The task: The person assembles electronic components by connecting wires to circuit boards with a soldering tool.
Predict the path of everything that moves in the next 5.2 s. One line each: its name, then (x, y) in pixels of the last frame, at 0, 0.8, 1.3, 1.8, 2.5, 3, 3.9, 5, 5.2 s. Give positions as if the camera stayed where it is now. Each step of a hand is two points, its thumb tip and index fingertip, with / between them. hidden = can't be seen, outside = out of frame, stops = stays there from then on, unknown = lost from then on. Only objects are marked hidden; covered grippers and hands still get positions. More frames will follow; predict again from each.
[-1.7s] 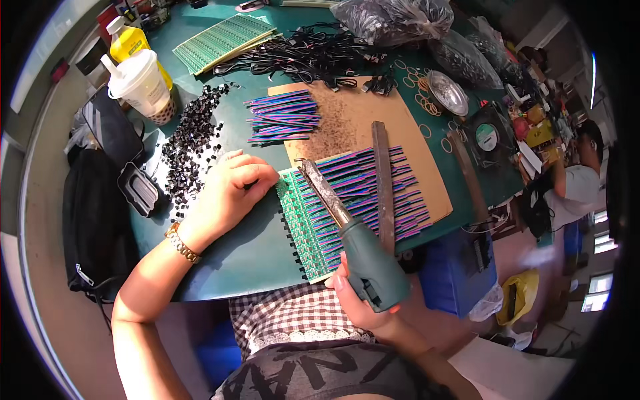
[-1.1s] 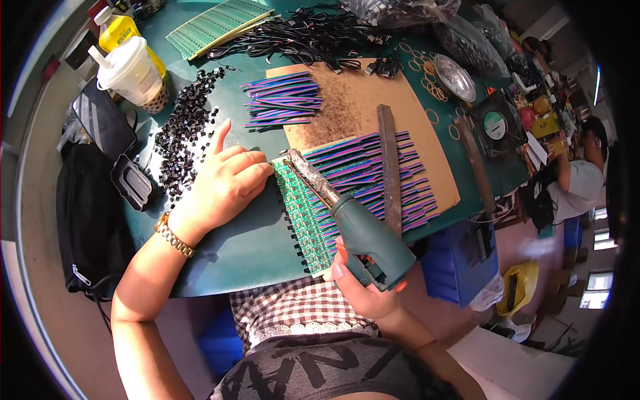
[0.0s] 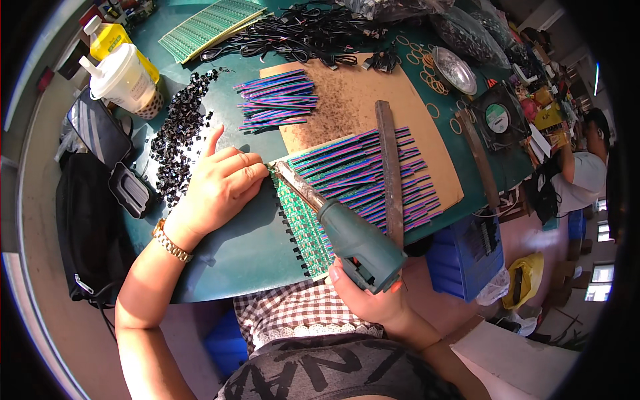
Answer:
teal soldering gun: (347, 229) (353, 233) (343, 228) (352, 230) (350, 234) (481, 221) (514, 115) (366, 209) (361, 210)
right hand: (330, 280)/(334, 272) (337, 276)/(339, 270) (327, 280)/(331, 266) (334, 281)/(330, 269) (331, 284)/(330, 272) (440, 255)/(449, 226) (487, 133)/(487, 127) (357, 268)/(351, 245) (354, 269)/(349, 247)

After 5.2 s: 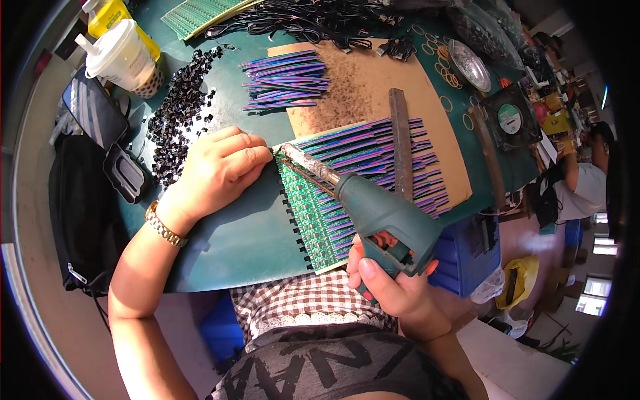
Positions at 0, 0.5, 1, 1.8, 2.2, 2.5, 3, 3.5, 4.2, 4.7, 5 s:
teal soldering gun: (371, 203) (383, 197) (556, 192) (508, 116) (509, 175) (485, 205) (480, 212) (501, 211) (501, 230) (506, 227) (517, 217)
small bunch of black USB cables: (357, 43) (357, 43) (357, 43) (357, 43) (347, 35) (335, 36) (331, 74) stops
large bundle of black USB cables: (315, 18) (315, 18) (315, 18) (315, 18) (315, 18) (315, 18) (340, 13) (347, 46) (338, 32) stops
black USB cable: hidden hidden hidden hidden hidden hidden hidden hidden (331, 3) (333, 38) (304, 93)
left hand: (261, 165)/(267, 155) (259, 165)/(268, 158) (263, 162)/(272, 158) (243, 107)/(261, 83) (401, 50)/(390, 31) (360, 50)/(375, 35) (359, 34)/outside (375, 46)/(389, 30) outside (310, 37)/(343, 31) (295, 205)/(294, 197)
right hand: (360, 265)/(356, 241) (365, 263)/(361, 240) (525, 236)/(525, 196) (488, 133)/(490, 124) (486, 192)/(490, 176) (463, 224)/(473, 204) (452, 234)/(464, 213) (479, 222)/(482, 207) (478, 241)/(480, 226) (486, 240)/(485, 223) (498, 236)/(492, 214)

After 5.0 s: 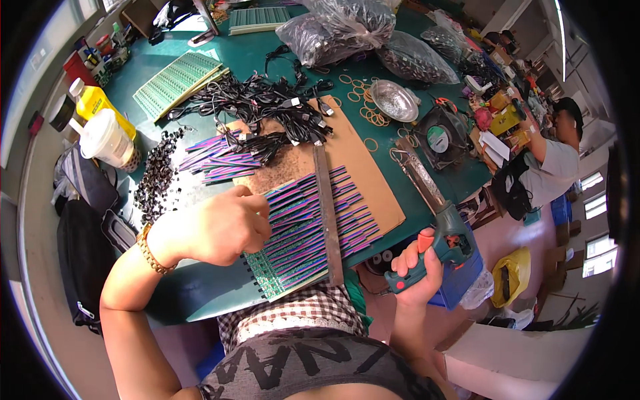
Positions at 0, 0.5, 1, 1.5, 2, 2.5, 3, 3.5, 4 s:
teal soldering gun: (450, 228) (441, 232) (388, 245) (350, 256) (342, 269) (385, 334) (375, 347) (384, 338) (378, 331)
black USB cable: (241, 169) (225, 236) (261, 271) (265, 311) (233, 302) (207, 293) (205, 294) (204, 292) (208, 299)
left hand: (243, 252)/(242, 246) (271, 202)/(267, 195) (282, 272)/(281, 268) (294, 312)/(291, 305) (255, 287)/(257, 281) (271, 300)/(269, 296) stops
right hand: (432, 249)/(425, 232) (418, 259)/(414, 237) (351, 294)/(356, 259) (311, 310)/(320, 269) (302, 313)/(305, 278) (367, 352)/(357, 337) (354, 356)/(352, 350) (356, 363)/(355, 347) (361, 355)/(349, 342)

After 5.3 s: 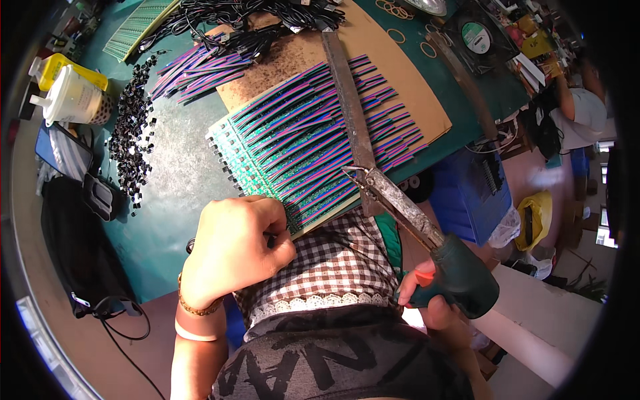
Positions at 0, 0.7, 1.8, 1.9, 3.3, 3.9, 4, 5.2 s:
teal soldering gun: (456, 264) (438, 245) (453, 232) (454, 231) (415, 189) (390, 186) (374, 186) (429, 254)
black USB cable: hidden hidden outside outside (250, 245) (272, 247) (268, 245) (245, 233)
left hand: (277, 239)/(271, 234) (243, 20)/(238, 16) outside outside (295, 232)/(286, 225) (305, 249)/(303, 244) (302, 248)/(304, 243) (270, 232)/(269, 226)
right hand: (431, 310)/(416, 265) (410, 280)/(407, 245) (420, 263)/(425, 229) (425, 263)/(428, 230) (377, 251)/(377, 205) (326, 249)/(346, 190) (321, 246)/(334, 195) (383, 290)/(388, 258)

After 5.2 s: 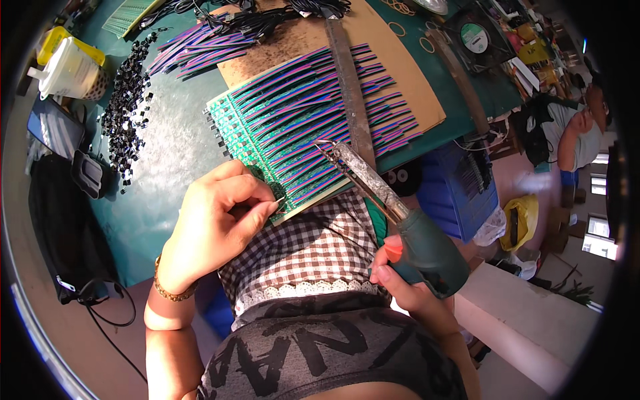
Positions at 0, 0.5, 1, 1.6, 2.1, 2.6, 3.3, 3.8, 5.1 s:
teal soldering gun: (422, 238) (396, 237) (362, 153) (343, 140) (347, 139) (369, 160) (411, 260) (396, 266) (403, 261)
black USB cable: (240, 210) (179, 220) (222, 213) (232, 224) (236, 222) (227, 209) (239, 214) (240, 212) (192, 234)
left hand: (265, 210)/(265, 204) (256, 204)/(267, 198) (253, 198)/(250, 197) (268, 211)/(263, 207) (278, 214)/(274, 210) (266, 190)/(261, 187) (262, 210)/(260, 206) (266, 213)/(262, 207) (269, 211)/(260, 211)
right hand: (377, 273)/(383, 240) (356, 265)/(353, 238) (308, 219)/(321, 168) (287, 211)/(303, 154) (289, 211)/(299, 166) (316, 223)/(330, 175) (385, 283)/(381, 271) (381, 289)/(376, 285) (379, 287)/(375, 280)

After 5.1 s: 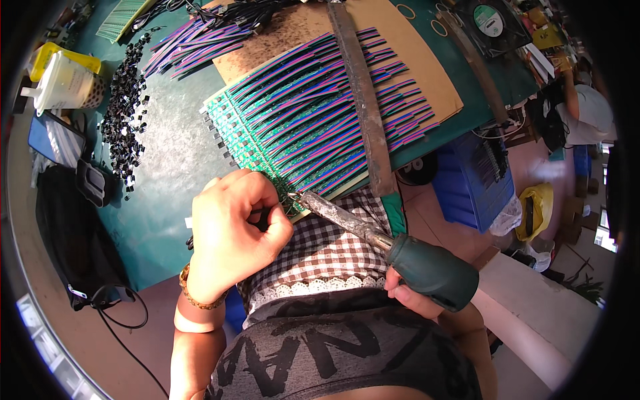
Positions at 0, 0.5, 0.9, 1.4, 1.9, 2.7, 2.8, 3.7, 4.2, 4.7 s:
teal soldering gun: (418, 261) (407, 265) (417, 260) (419, 263) (437, 256) (478, 210) (475, 208) (459, 195) (442, 204) (431, 223)
black USB cable: hidden hidden hidden hidden hidden hidden outside (203, 137) (220, 143) (248, 213)
left hand: (275, 212)/(265, 213) (272, 215)/(263, 215) (274, 214)/(263, 216) (276, 212)/(265, 213) (275, 213)/(266, 212) (264, 33)/(246, 23) (267, 10)/(250, 3) (216, 145)/(212, 134) (218, 148)/(212, 141) (272, 200)/(266, 195)
right hand: (392, 289)/(388, 281) (389, 290)/(386, 285) (391, 285)/(391, 278) (393, 285)/(391, 279) (396, 290)/(395, 263) (437, 239)/(443, 210) (434, 238)/(440, 209) (415, 231)/(420, 197) (398, 241)/(398, 210) (380, 253)/(381, 240)

